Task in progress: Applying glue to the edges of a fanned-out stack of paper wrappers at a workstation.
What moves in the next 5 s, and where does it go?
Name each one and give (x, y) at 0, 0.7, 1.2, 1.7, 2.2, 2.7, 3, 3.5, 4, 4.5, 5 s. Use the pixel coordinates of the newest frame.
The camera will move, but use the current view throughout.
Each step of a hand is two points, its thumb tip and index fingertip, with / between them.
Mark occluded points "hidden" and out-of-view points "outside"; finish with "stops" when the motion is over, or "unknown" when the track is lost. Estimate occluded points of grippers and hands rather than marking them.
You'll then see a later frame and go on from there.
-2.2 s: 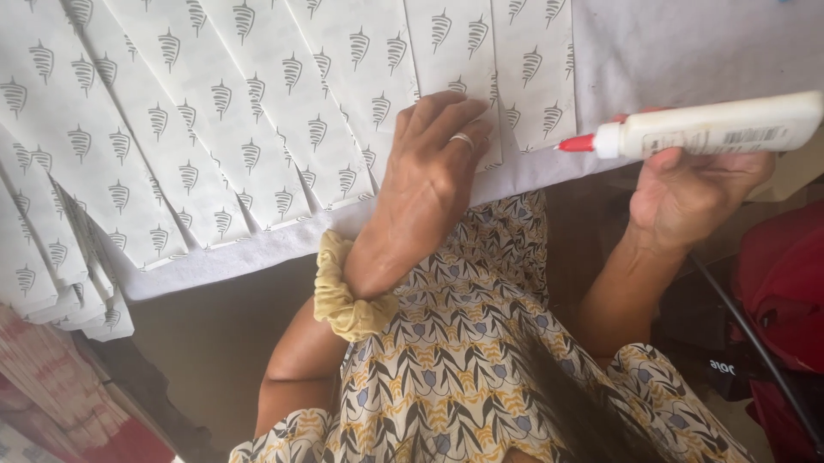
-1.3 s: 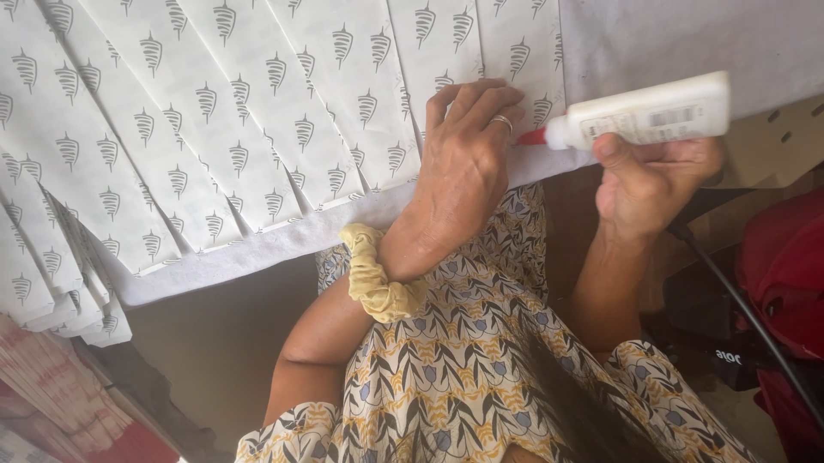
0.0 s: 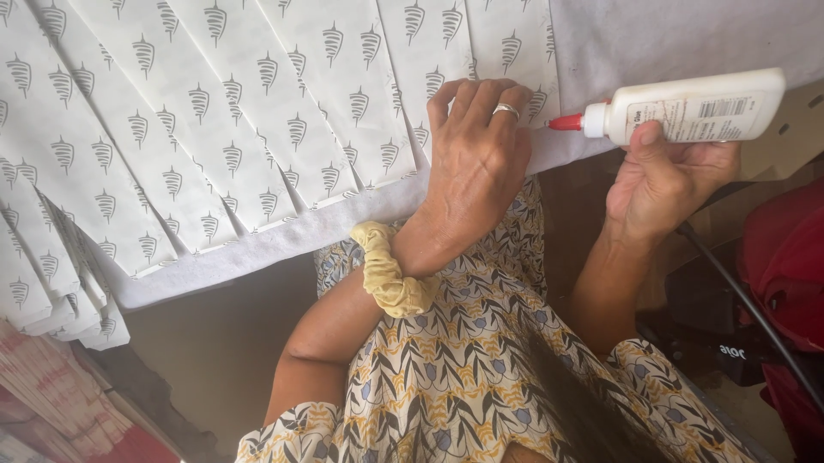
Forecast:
white glue bottle with red nozzle: (682, 109) (634, 108) (718, 107) (589, 123) (555, 138) (527, 141) (600, 127) (580, 123) (440, 157) (503, 145) (519, 134)
left hand: (504, 122)/(525, 100) (501, 119)/(527, 101) (476, 123)/(515, 92) (443, 163)/(450, 130) (449, 165)/(434, 120) (419, 144)/(432, 116) (404, 153)/(434, 115) (359, 152)/(366, 134) (374, 184)/(350, 136) (366, 181)/(345, 132) (348, 165)/(348, 133)
right hand: (645, 123)/(724, 86) (599, 126)/(658, 87) (679, 119)/(745, 87) (551, 149)/(598, 117) (521, 161)/(596, 125) (494, 166)/(523, 135) (567, 147)/(618, 121) (540, 151)/(588, 110) (409, 185)/(438, 148) (473, 168)/(539, 132) (495, 160)/(545, 118)

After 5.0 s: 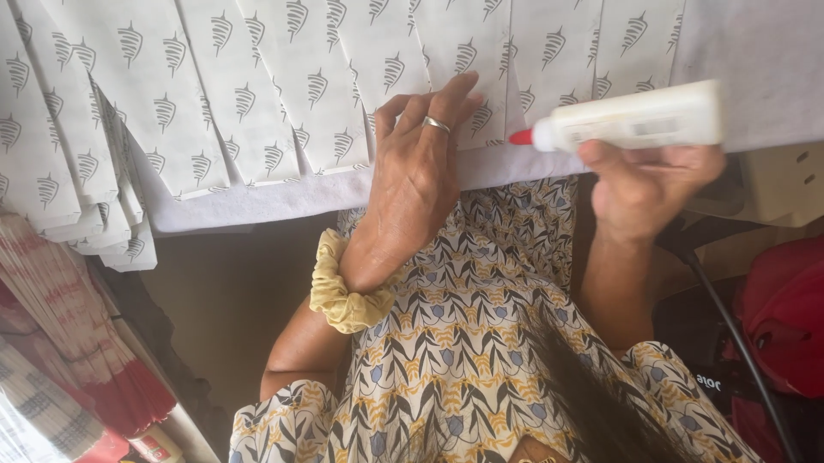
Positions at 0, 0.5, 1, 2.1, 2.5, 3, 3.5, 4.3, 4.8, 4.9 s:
white glue bottle with red nozzle: (624, 121) (593, 96) (470, 124) (567, 109) (440, 126) (428, 127) (388, 132) (346, 130) (313, 136) (338, 130)
left hand: (446, 119)/(467, 81) (392, 130)/(375, 89) (401, 159)/(367, 95) (355, 125)/(336, 99) (315, 169)/(276, 115) (310, 170)/(267, 115) (293, 154)/(279, 126) (248, 185)/(178, 135) (246, 185)/(168, 135) (246, 186)/(167, 136)
right hand: (589, 144)/(659, 109) (569, 134)/(634, 90) (455, 154)/(482, 120) (544, 141)/(600, 94) (424, 156)/(458, 125) (416, 155)/(432, 117) (377, 163)/(398, 126) (336, 163)/(357, 122) (310, 171)/(315, 131) (332, 163)/(341, 121)

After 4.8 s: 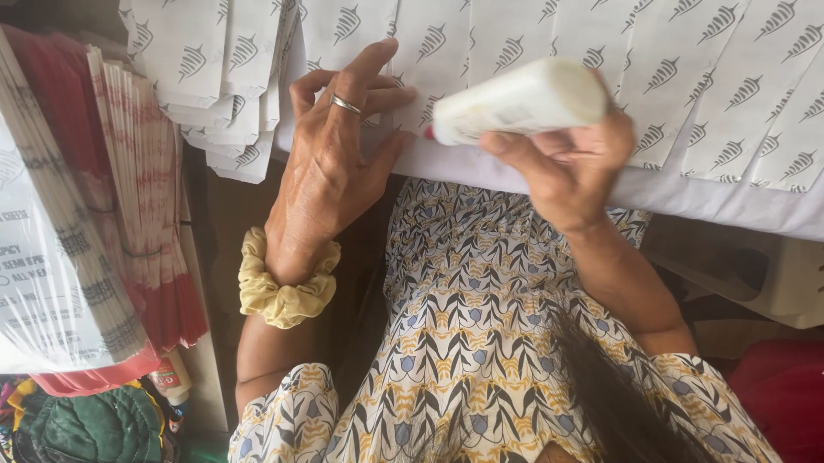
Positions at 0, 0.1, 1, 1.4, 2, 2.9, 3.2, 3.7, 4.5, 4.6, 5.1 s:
white glue bottle with red nozzle: (519, 103) (544, 105) (573, 100) (457, 79) (413, 71) (437, 80) (364, 68) outside outside stops
white printed paper wrapper: (798, 116) (798, 116) (798, 116) (798, 116) (798, 116) (798, 116) (798, 116) (798, 116) (808, 99) (799, 100) (785, 98)
left hand: (407, 130)/(388, 52) (404, 131)/(387, 52) (373, 105)/(360, 52) (328, 125)/(274, 39) (324, 131)/(261, 34) (303, 113)/(259, 33) (279, 104)/(263, 32) (435, 79)/(463, 36) (790, 179)/outside (779, 181)/(811, 171) (737, 181)/(781, 159)
right hand: (493, 137)/(526, 98) (515, 136)/(553, 97) (534, 137)/(596, 86) (433, 120)/(469, 92) (390, 117)/(410, 66) (406, 118)/(433, 78) (355, 119)/(377, 71) outside outside outside (822, 179)/(821, 180)

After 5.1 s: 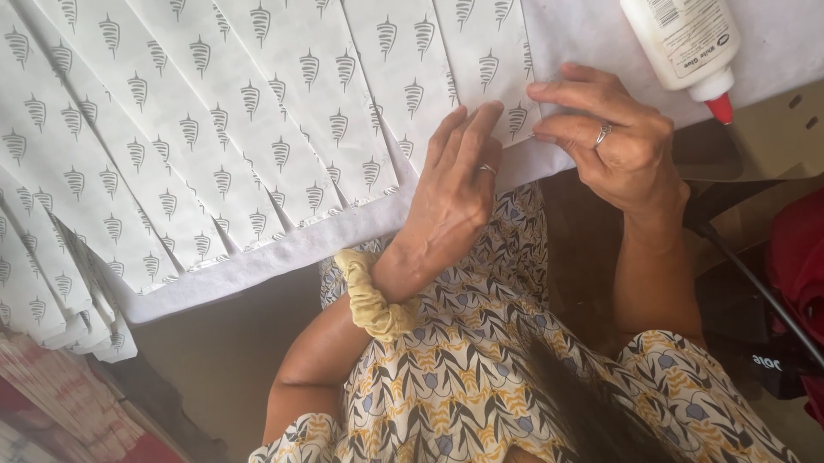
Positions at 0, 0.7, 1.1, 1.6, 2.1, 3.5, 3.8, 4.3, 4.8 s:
white printed paper wrapper: (408, 77) (408, 77) (408, 77) (408, 77) (408, 77) (409, 99) stops
left hand: (481, 159)/(493, 126) (486, 130)/(482, 135) (462, 135)/(479, 132) (478, 146)/(487, 119) (493, 131)/(490, 118) (418, 189)/(410, 169) (423, 196)/(410, 180) (402, 186)/(412, 152) (413, 174)/(416, 165)
right hand: (533, 126)/(533, 127) (524, 118)/(547, 103) (525, 105)/(539, 96) (531, 103)/(533, 97) (527, 102)/(538, 96) (456, 169)/(454, 155) (463, 166)/(460, 165) (462, 149)/(467, 164) (463, 148)/(463, 160)

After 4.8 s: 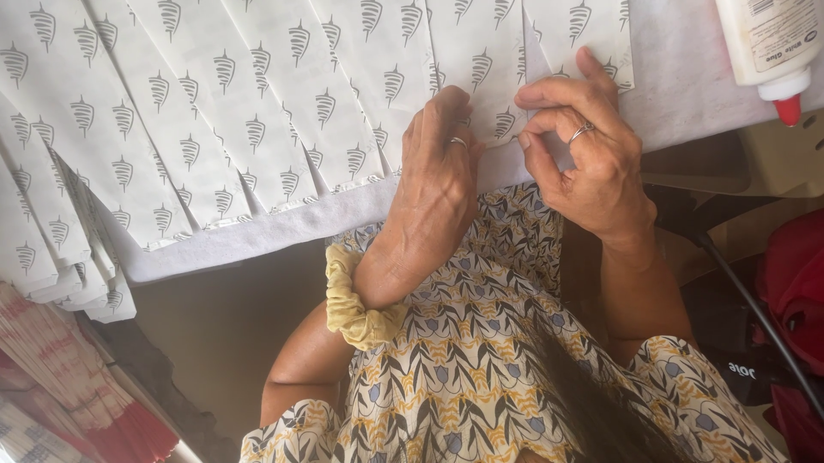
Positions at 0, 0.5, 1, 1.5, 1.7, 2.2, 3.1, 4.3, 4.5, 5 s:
left hand: (470, 143)/(474, 134) (471, 136)/(467, 145) (493, 127)/(475, 106) (452, 138)/(465, 124) (454, 140)/(474, 113) (466, 145)/(475, 117) (395, 177)/(387, 160) (383, 164)/(382, 157) (377, 162)/(379, 156) (389, 159)/(383, 148)
right hand: (527, 120)/(526, 133) (508, 121)/(528, 112) (512, 113)/(529, 109) (493, 118)/(525, 110) (521, 113)/(527, 110) (498, 121)/(522, 112) (433, 170)/(427, 147) (419, 141)/(433, 128) (429, 138)/(433, 133) (436, 134)/(432, 130)

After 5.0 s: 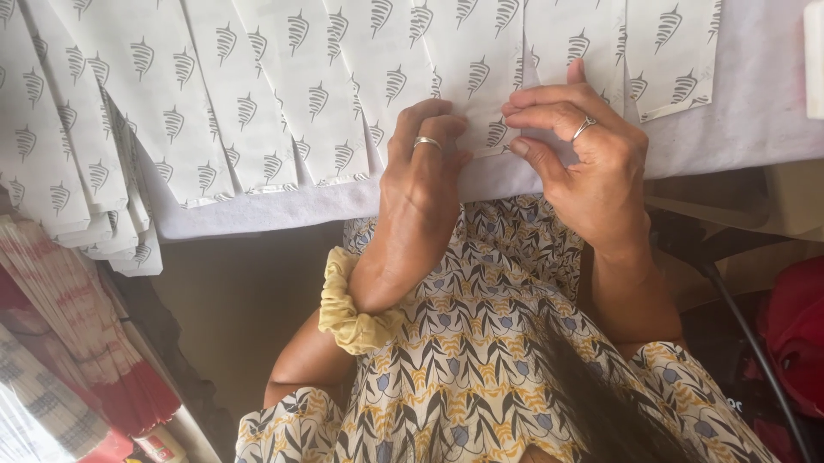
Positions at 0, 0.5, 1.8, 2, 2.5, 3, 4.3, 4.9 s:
white printed paper wrapper: (478, 69) (478, 69) (500, 52) stops
white printed paper wrapper: (391, 72) (391, 72) (405, 78) (407, 76) (403, 75) (401, 74) (428, 72) (438, 64)
white printed paper wrapper: (313, 85) (313, 85) (313, 85) (313, 85) (313, 85) (313, 85) (342, 76) (361, 80)
left hand: (454, 145)/(455, 132) (460, 149)/(468, 130) (394, 176)/(392, 168) (395, 165)/(389, 130) (396, 153)/(395, 159) (372, 151)/(374, 142) (376, 146)/(381, 115) (358, 169)/(350, 156)
right hand: (509, 126)/(510, 120) (526, 128)/(509, 118) (447, 152)/(446, 152) (444, 148)/(447, 152) (441, 137)/(452, 147) (437, 134)/(440, 126) (449, 146)/(446, 121) (393, 163)/(396, 149)

